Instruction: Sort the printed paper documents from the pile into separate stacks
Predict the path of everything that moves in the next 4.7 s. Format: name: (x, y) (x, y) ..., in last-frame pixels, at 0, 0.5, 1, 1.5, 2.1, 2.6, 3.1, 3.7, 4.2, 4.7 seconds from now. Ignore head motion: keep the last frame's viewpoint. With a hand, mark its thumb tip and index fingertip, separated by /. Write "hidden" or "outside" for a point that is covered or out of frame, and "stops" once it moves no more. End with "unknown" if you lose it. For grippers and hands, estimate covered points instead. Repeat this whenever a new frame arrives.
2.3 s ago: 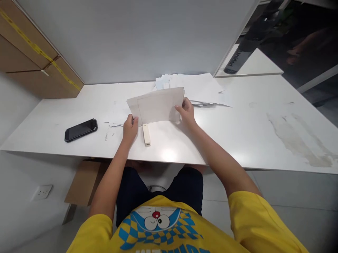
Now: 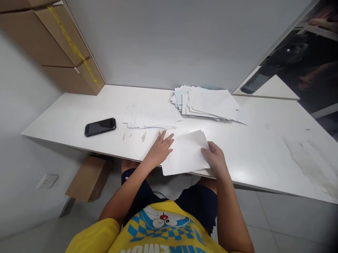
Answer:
cream stapler: (161, 135) hidden hidden hidden (161, 142) stops
set of white paper sheets: (185, 153) (198, 126) (212, 100) stops
set of white paper sheets: (153, 116) (153, 116) (153, 116) (153, 122) (167, 108) (155, 117) (157, 115) (164, 114) (166, 127) (165, 114)
left hand: (172, 148)/(176, 140) (170, 148)/(173, 144) (170, 148)/(173, 144) (171, 148)/(173, 144) (151, 125)/(139, 117) (147, 126)/(141, 119) (147, 119)/(143, 113) (144, 117)/(143, 114) (147, 123)/(145, 124) (146, 119)/(143, 116)

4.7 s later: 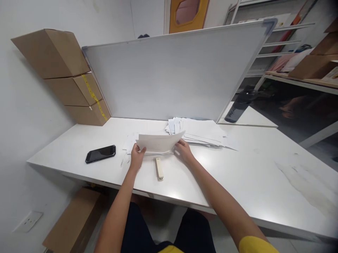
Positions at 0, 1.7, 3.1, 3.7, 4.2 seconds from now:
cream stapler: (159, 169) (159, 169) (161, 171) (162, 171) (158, 176)
set of white paper sheets: (160, 143) (156, 142) (174, 198) stops
right hand: (176, 145)/(175, 145) (172, 145)/(170, 143) (199, 194)/(193, 183) (198, 185)/(194, 171) (197, 188)/(194, 172)

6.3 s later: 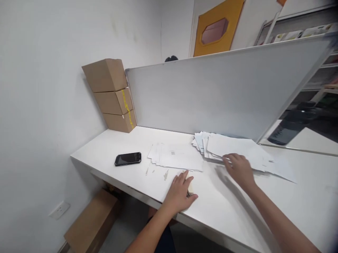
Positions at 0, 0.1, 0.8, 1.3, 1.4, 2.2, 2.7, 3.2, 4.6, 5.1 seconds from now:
cream stapler: (189, 190) (189, 190) (190, 192) (193, 181) stops
set of white paper sheets: (181, 156) (181, 156) (188, 151) (216, 183) (223, 196) (234, 189) (243, 201) (216, 219) (212, 212) (206, 215)
left hand: (198, 198)/(194, 178) (197, 198)/(195, 177) (195, 198)/(196, 179) (198, 194)/(197, 182) (203, 195)/(197, 179) (201, 182)/(200, 177) (205, 190)/(200, 178) (188, 202)/(177, 185) (193, 201)/(194, 184) (177, 167)/(179, 156)
right hand: (220, 159)/(219, 157) (201, 163)/(200, 158) (201, 156)/(198, 159) (232, 197)/(230, 194) (236, 213)/(235, 204) (260, 200)/(256, 191) (266, 208)/(258, 195) (248, 227)/(242, 223) (233, 215)/(227, 210) (238, 212)/(230, 207)

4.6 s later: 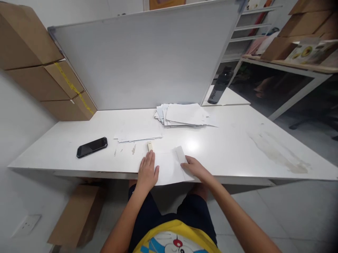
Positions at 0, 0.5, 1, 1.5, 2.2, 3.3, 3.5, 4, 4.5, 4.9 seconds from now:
set of white paper sheets: (170, 167) (167, 171) (178, 142) (187, 116) (194, 117) stops
set of white paper sheets: (143, 131) (143, 131) (143, 131) (145, 132) (152, 131) (148, 134) (150, 130) (151, 129) (154, 123) (157, 132)
left hand: (157, 166)/(156, 152) (141, 144)/(141, 134) (137, 142)/(138, 138) (136, 143)/(139, 142) (138, 141)/(138, 142) (140, 143)/(139, 144) (139, 139)/(136, 143) (140, 142)/(136, 136) (138, 139)/(138, 138) (140, 139)/(138, 134)

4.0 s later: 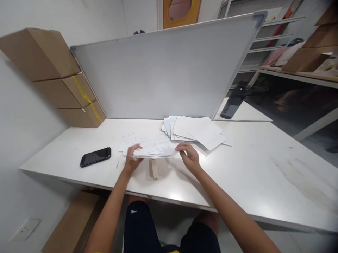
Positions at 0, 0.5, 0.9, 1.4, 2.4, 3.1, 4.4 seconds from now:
set of white paper sheets: (155, 148) (159, 140) (161, 150) (164, 159) (165, 148) (168, 206) (168, 189)
left hand: (143, 156)/(140, 149) (142, 152)/(142, 151) (144, 153)/(142, 147) (147, 161)/(146, 147) (142, 151)/(143, 153) (149, 164)/(155, 162) (165, 177)/(166, 165)
right hand: (180, 151)/(175, 151) (174, 150)/(172, 150) (180, 147)/(179, 144) (177, 160)/(173, 149) (181, 148)/(182, 149) (188, 198)/(185, 195) (187, 190)/(182, 182)

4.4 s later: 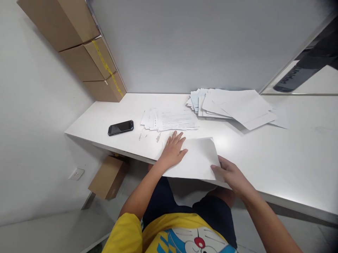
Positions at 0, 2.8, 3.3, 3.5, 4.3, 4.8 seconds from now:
set of white paper sheets: (193, 158) hidden hidden hidden (229, 101) (227, 99)

